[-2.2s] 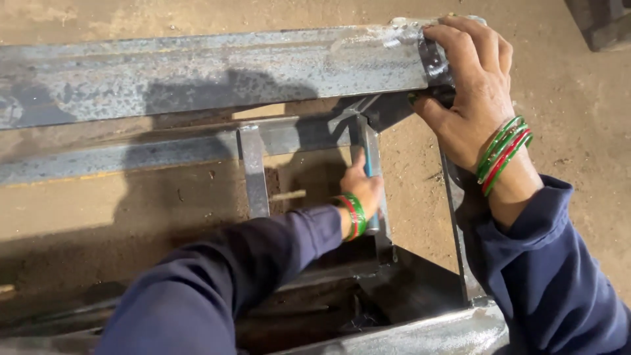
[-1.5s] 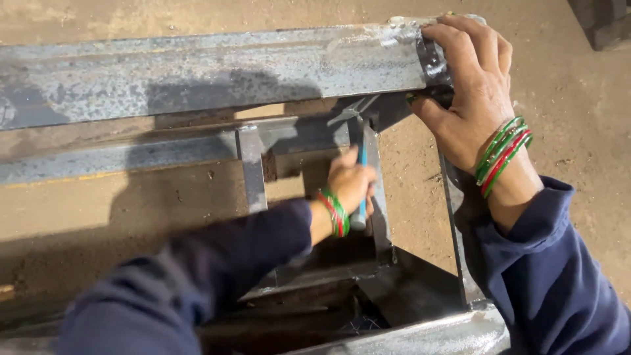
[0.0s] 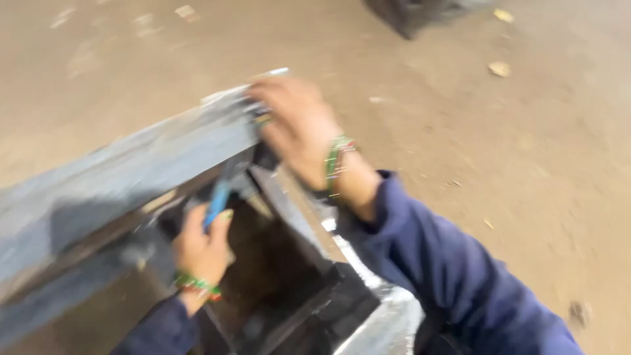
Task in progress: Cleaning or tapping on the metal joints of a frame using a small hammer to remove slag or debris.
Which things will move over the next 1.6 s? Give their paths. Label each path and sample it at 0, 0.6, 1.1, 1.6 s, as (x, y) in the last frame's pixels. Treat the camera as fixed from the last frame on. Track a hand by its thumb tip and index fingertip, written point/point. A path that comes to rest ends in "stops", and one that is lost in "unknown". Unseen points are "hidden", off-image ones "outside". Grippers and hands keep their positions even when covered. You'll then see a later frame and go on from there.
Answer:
blue-handled metal chisel: (213, 213) (199, 207) (216, 204) (221, 197)
left hand: (226, 211)/(211, 208) (204, 222)/(195, 222) (222, 210)/(212, 208) (230, 203)/(219, 191)

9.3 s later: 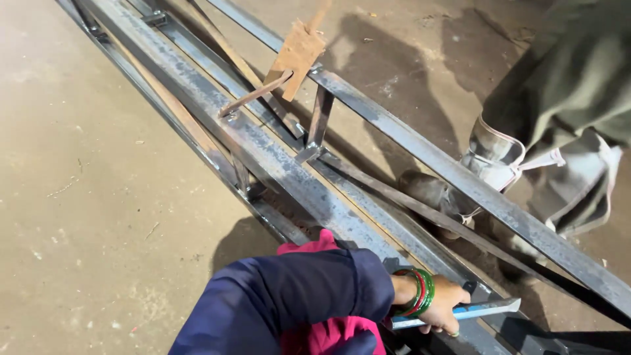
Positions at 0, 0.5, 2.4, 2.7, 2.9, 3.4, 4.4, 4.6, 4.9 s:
blue-handled metal chisel: (456, 314) (448, 324) (547, 322) (553, 337) (578, 339) (536, 338) (498, 297) (484, 264) (445, 227)
left hand: (454, 334)/(459, 319) (445, 342)/(447, 329) unknown

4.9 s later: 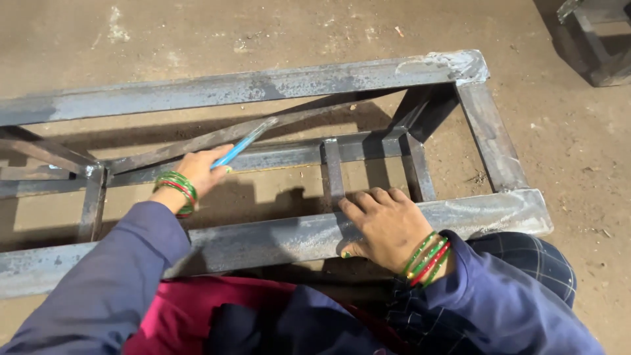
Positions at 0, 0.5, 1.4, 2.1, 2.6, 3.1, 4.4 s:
blue-handled metal chisel: (225, 160) (279, 124) (294, 123) (340, 111) (366, 118) (381, 117) (317, 137)
left hand: (226, 168)/(232, 144) (270, 134)/(282, 116) (283, 133)/(300, 114) (327, 123)/(344, 101) (344, 135)/(363, 109) (355, 137)/(375, 108) (315, 151)/(321, 121)
right hand: (341, 254)/(338, 197) (339, 251)/(332, 188) (360, 247)/(358, 192) (469, 140)/(517, 107) (461, 149)/(506, 118) (489, 141)/(518, 118) (485, 130)/(511, 104)

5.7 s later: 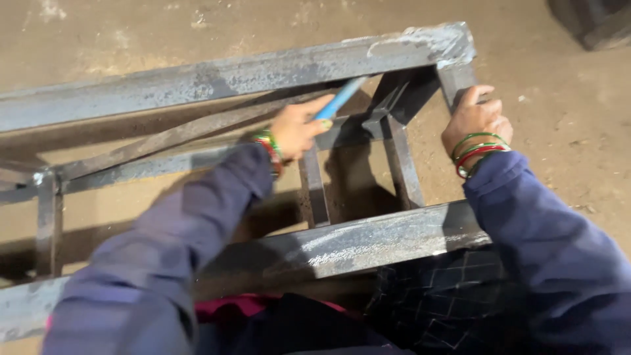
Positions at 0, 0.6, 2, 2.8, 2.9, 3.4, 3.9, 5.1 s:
blue-handled metal chisel: (327, 111) (308, 123) (314, 183) (317, 167) (316, 167) (319, 164) (319, 179) (343, 143)
left hand: (324, 126)/(329, 95) (303, 142)/(310, 105) (320, 185)/(314, 181) (324, 181)/(316, 164) (322, 173)/(313, 157) (322, 167)/(323, 158) (320, 182)/(323, 158) (337, 148)/(349, 137)
right hand: (464, 119)/(492, 87) (446, 117)/(488, 83) (376, 77)/(380, 51) unknown

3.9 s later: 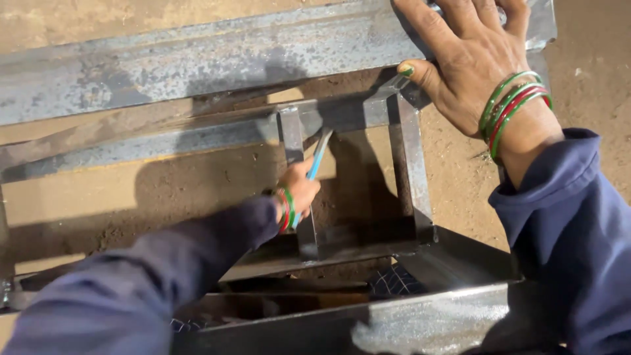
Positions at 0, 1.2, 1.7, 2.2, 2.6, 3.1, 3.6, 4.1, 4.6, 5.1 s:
blue-handled metal chisel: (312, 176) (346, 129) (348, 124) (323, 122) (336, 147) (336, 142) (348, 135) (360, 137) (343, 146) (358, 147)
left hand: (313, 181)/(319, 147) (337, 135)/(355, 120) (338, 131)/(348, 119) (325, 127)/(329, 115) (344, 148)/(348, 147) (346, 143)/(351, 140) (350, 139)/(357, 129) (363, 138)/(364, 140) (351, 141)/(356, 139) (363, 153)/(366, 143)
right hand: (404, 63)/outside (403, 65)/outside (401, 63)/outside (397, 60)/outside (389, 58)/outside (390, 59)/outside (388, 59)/outside (393, 55)/outside (390, 59)/outside (392, 54)/outside

